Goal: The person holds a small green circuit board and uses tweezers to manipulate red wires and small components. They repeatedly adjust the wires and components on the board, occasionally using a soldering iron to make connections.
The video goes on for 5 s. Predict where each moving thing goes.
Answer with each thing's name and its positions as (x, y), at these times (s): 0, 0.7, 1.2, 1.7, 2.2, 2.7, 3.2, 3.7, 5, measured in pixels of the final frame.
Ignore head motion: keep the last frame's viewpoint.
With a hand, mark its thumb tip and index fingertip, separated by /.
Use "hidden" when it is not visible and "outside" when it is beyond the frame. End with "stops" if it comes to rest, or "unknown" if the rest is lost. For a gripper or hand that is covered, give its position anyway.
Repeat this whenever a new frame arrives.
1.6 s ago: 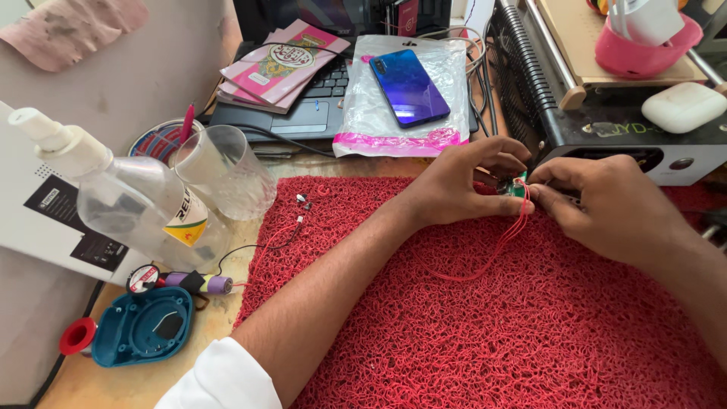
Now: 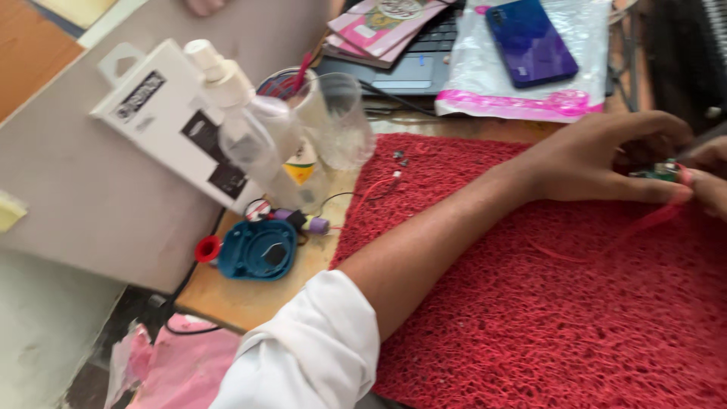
metal tweezers: hidden (720, 189) (716, 186) (720, 187) (710, 176) outside outside (726, 182) (722, 184)
left hand: (673, 195)/(693, 133) (658, 217)/(690, 145) (655, 215)/(692, 140) (657, 215)/(695, 144) (664, 211)/(691, 141) (690, 189)/(693, 145) (681, 193)/(688, 143) (670, 209)/(687, 144) (665, 213)/(688, 145)

